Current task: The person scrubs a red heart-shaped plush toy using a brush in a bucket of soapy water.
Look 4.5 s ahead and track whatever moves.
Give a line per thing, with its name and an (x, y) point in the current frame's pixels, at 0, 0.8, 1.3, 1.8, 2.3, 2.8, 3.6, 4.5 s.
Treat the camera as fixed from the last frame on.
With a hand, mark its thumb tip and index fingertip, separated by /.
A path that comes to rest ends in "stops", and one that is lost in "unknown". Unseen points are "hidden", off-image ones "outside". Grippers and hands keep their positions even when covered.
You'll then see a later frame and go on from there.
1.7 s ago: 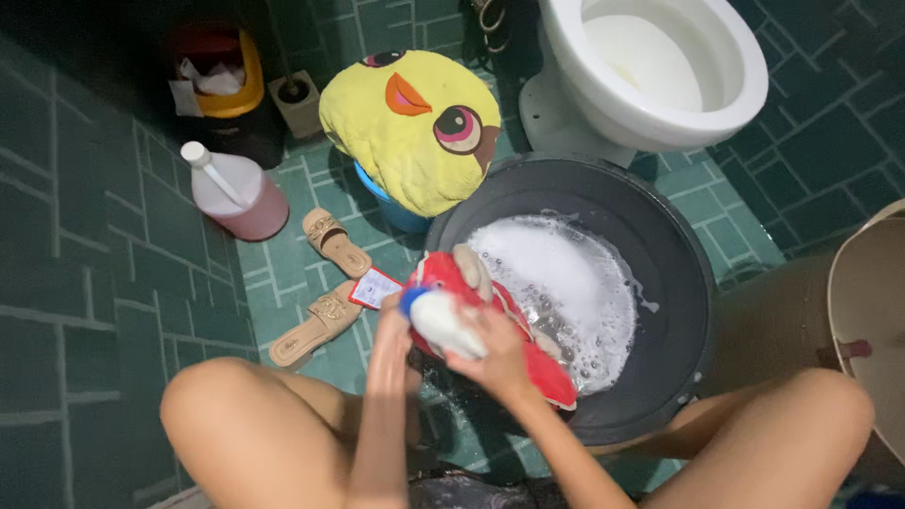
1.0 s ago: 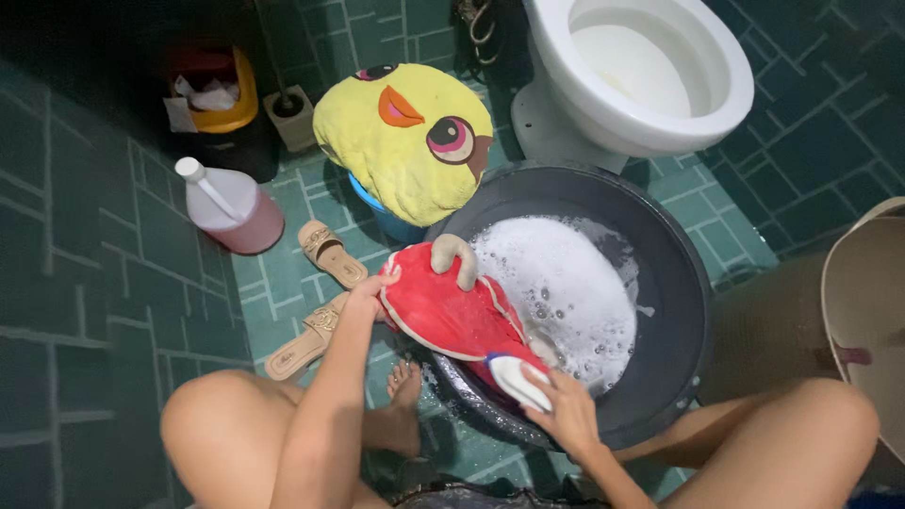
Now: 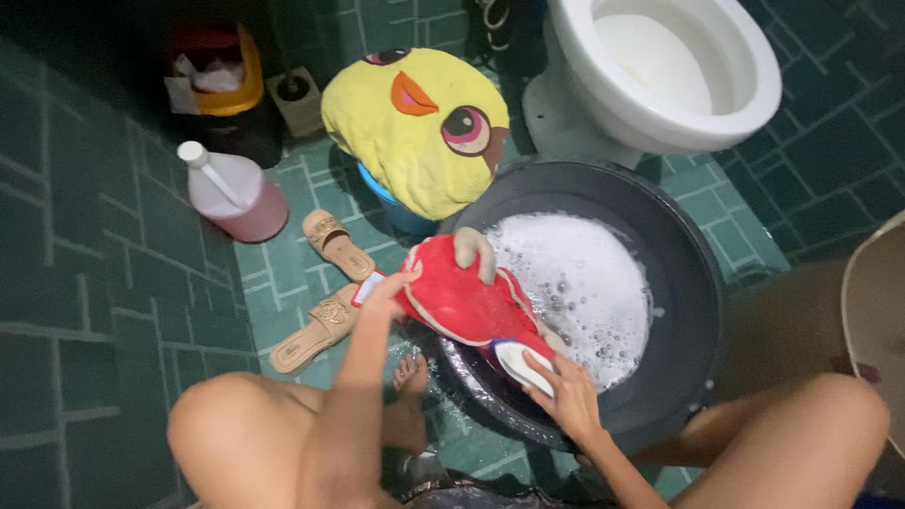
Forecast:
red plush toy: (470, 303) (473, 307) (473, 299) (476, 314) (477, 322) (479, 316) (486, 322) (522, 331)
white scrub brush with blue bristles: (523, 366) (514, 371) (507, 360) (556, 361) (567, 366) (572, 356) (576, 302) (474, 286)
left hand: (423, 266)/(432, 265) (390, 263)/(443, 270) (392, 260)/(447, 269) (427, 262)/(438, 258) (410, 281)/(406, 278) (409, 277)/(409, 281) (418, 275)/(408, 282) (436, 286)/(424, 282)
right hand: (522, 384)/(521, 350) (518, 395)/(512, 346) (513, 388)/(505, 341) (538, 388)/(558, 355) (561, 389)/(567, 364) (565, 374)/(572, 361) (582, 321)/(604, 304) (462, 308)/(495, 270)

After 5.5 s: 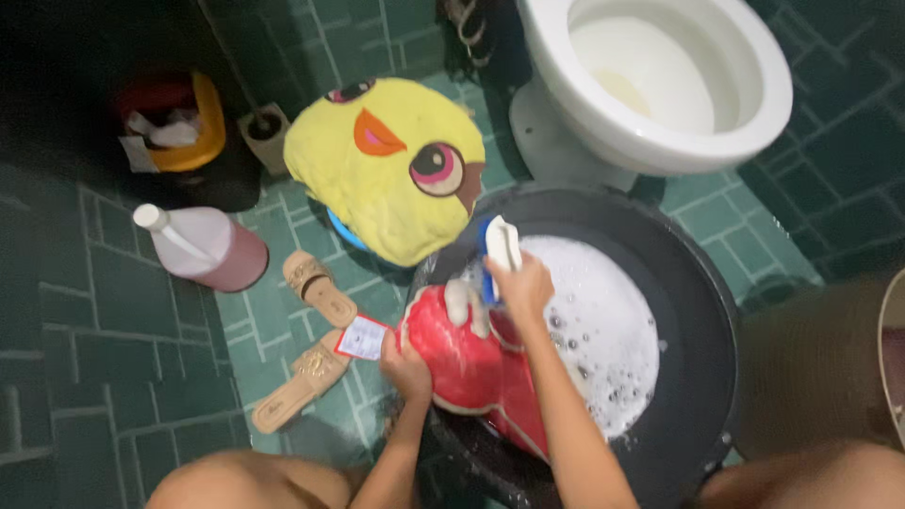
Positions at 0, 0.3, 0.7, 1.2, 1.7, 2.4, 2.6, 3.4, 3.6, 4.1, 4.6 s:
red plush toy: (474, 366) (478, 368) (491, 368) (494, 366) (493, 373) (510, 384) (501, 381) (424, 412) (413, 415) (425, 405) (420, 408)
white scrub brush with blue bristles: (499, 256) (496, 380) (483, 395) (484, 394) (498, 388) (499, 397) (494, 412) (476, 471) (532, 424) (488, 339) (460, 405)
left hand: (405, 332)/(401, 335) (402, 329)/(401, 335) (399, 325)/(403, 337) (404, 323)/(401, 331) (409, 323)/(407, 336) (432, 333)/(416, 304) (459, 297)/(438, 293) (354, 364)/(368, 371) (350, 371)/(368, 366) (377, 377)/(392, 372) (376, 361)/(393, 355)
right hand: (479, 279)/(501, 279) (491, 382)/(513, 378) (473, 402)/(494, 393) (478, 405)/(496, 391) (489, 400)/(513, 379) (486, 413)/(515, 392) (484, 430)/(506, 419) (473, 500)/(487, 471) (517, 439)/(538, 413) (491, 349)/(500, 335) (445, 420)/(478, 368)

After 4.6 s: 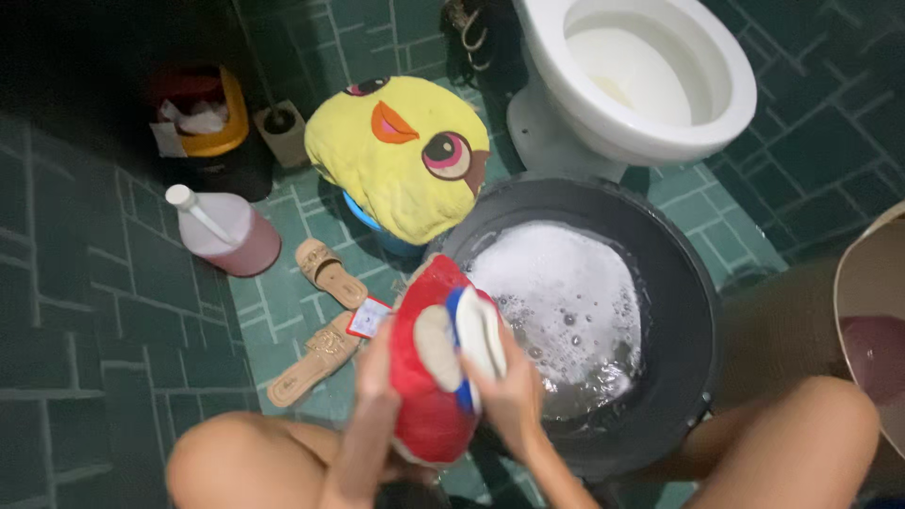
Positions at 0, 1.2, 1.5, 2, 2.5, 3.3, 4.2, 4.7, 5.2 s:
red plush toy: (434, 362) (448, 359) (450, 355) (449, 359) (450, 381) (439, 357) (450, 358) (449, 366) (432, 382)
white scrub brush with blue bristles: (477, 342) (480, 262) (531, 371) (557, 339) (400, 342) (475, 241) (430, 254) (409, 328) (402, 318)
left hand: (395, 318)/(409, 316) (402, 322)/(411, 312) (401, 321)/(415, 309) (375, 323)/(408, 311) (334, 331)/(390, 308) (353, 340)/(403, 328) (361, 343)/(399, 329) (364, 340)/(391, 323) (367, 338)/(373, 336)
right hand: (464, 353)/(492, 313) (483, 292)/(507, 248) (524, 393)/(533, 340) (550, 370)/(568, 324) (436, 335)/(375, 315) (458, 225)/(475, 231) (433, 230)/(443, 240) (413, 293)/(421, 291) (425, 291)/(434, 291)

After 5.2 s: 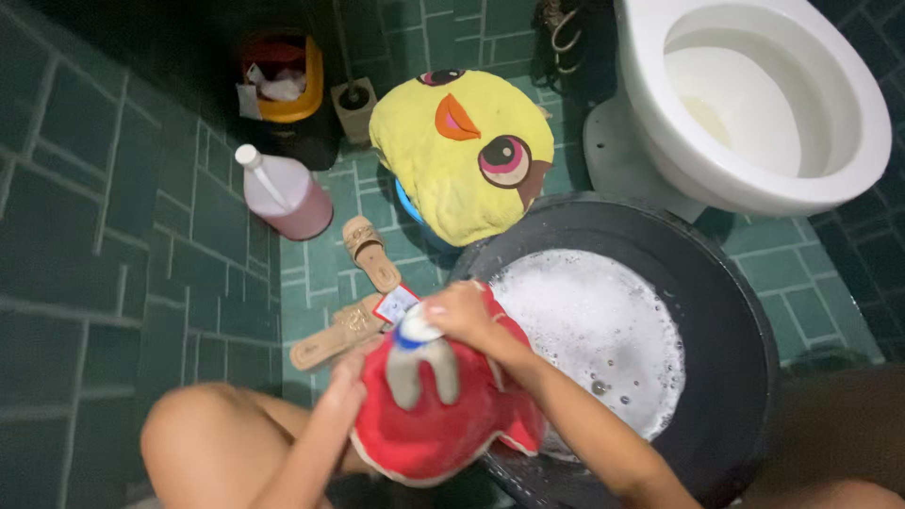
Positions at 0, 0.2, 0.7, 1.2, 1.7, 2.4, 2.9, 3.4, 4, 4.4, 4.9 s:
red plush toy: (441, 394) (433, 368) (456, 387) (464, 381) (463, 384) (439, 377) (451, 361) (456, 374) (450, 386) (453, 397) (462, 392)
white scrub brush with blue bristles: (423, 324) (580, 308) (447, 329) (557, 404) (510, 443) (451, 433) (437, 411) (433, 424) (428, 427) (412, 330) (430, 358)
left hand: (385, 337)/(392, 335) (368, 334)/(366, 333) (387, 346)/(382, 348) (401, 342)/(399, 349) (406, 347)/(398, 352) (412, 340)/(409, 335) (411, 330)/(418, 326) (413, 342)/(423, 345) (405, 354)/(416, 355) (410, 350)/(419, 347) (413, 354)/(425, 352)
right hand: (451, 301)/(461, 302) (544, 296)/(565, 305) (456, 328)/(448, 299) (539, 402)/(565, 361) (491, 458)/(504, 407) (434, 404)/(457, 373) (424, 392)/(449, 348) (414, 414)/(433, 379) (417, 433)/(439, 388) (402, 306)/(416, 301) (413, 365)/(439, 343)

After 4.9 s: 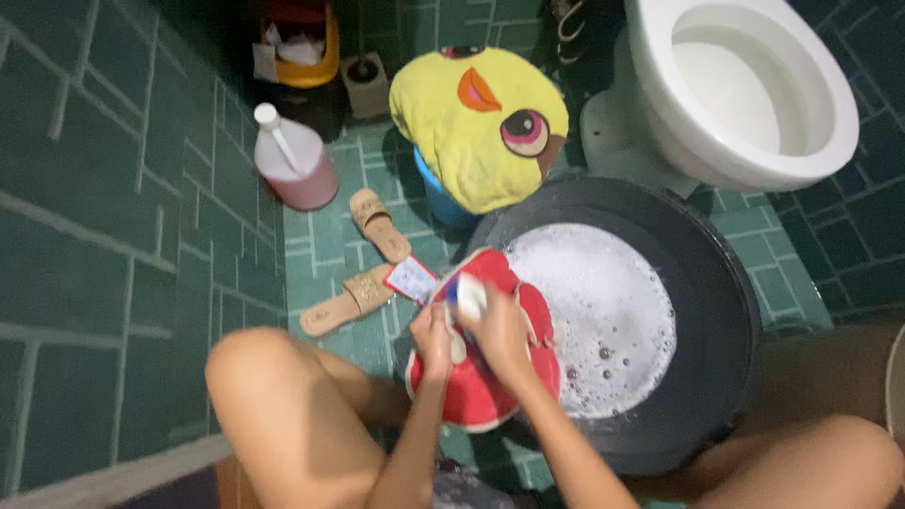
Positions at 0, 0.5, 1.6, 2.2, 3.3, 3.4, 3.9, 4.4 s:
red plush toy: (482, 344) (480, 336) (489, 337) (491, 332) (499, 330) (498, 327) (502, 330) (493, 357)
white scrub brush with blue bristles: (470, 301) (499, 383) (497, 377) (486, 326) (513, 390) (497, 345) (507, 375) (463, 281)
left hand: (437, 306)/(448, 306) (438, 303)/(446, 302) (455, 311)/(442, 308) (450, 307)/(440, 306) (451, 306)/(443, 305) (451, 308)/(443, 306) (454, 306)/(441, 305) (447, 314)/(452, 305)
right hand: (455, 306)/(478, 288) (487, 379)/(507, 361) (476, 364)/(500, 337) (476, 329)/(492, 315) (496, 359)/(506, 349) (481, 331)/(497, 322) (487, 356)/(503, 339) (460, 284)/(477, 270)

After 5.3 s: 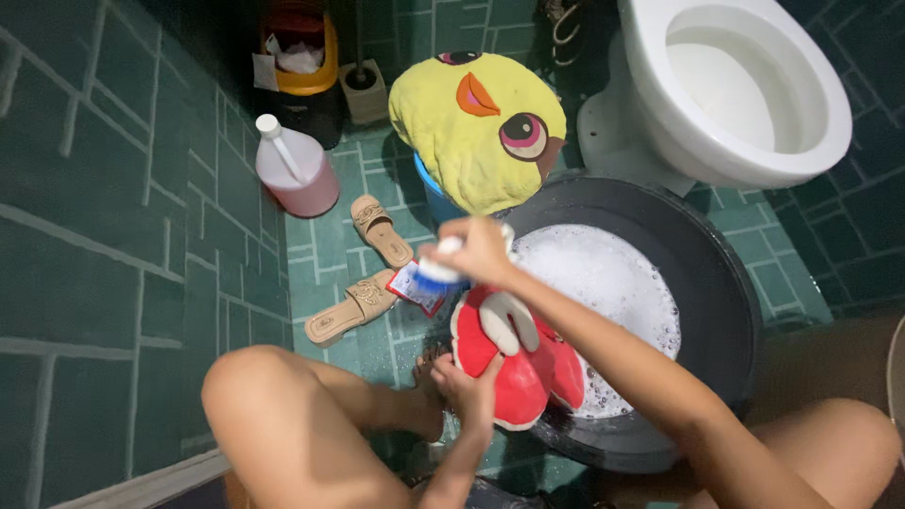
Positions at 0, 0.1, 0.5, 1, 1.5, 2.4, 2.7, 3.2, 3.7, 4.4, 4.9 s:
red plush toy: (512, 353) (513, 346) (528, 360) (534, 352) (511, 352) (500, 330) (512, 347) (509, 342) (511, 354) (509, 338) (525, 360)
white scrub brush with blue bristles: (447, 264) (438, 328) (483, 308) (478, 342) (654, 293) (495, 258) (471, 300) (471, 285) (487, 291) (637, 291) (479, 330)
left hand: (497, 357)/(450, 355) (505, 356)/(459, 348) (508, 366)/(493, 344) (508, 365)/(500, 345) (485, 368)/(475, 333) (476, 344)/(471, 313) (486, 346)/(473, 314) (481, 347)/(473, 321) (489, 356)/(479, 327) (475, 335)/(469, 316) (453, 318)/(470, 311)
right hand: (424, 257)/(448, 253) (426, 314)/(430, 304) (470, 329)/(471, 320) (487, 296)/(489, 295) (643, 277)/(654, 284) (483, 243)/(488, 251) (467, 281)/(469, 286) (470, 281)/(482, 285) (485, 281)/(499, 288) (593, 280)/(604, 286) (490, 333)/(488, 329)

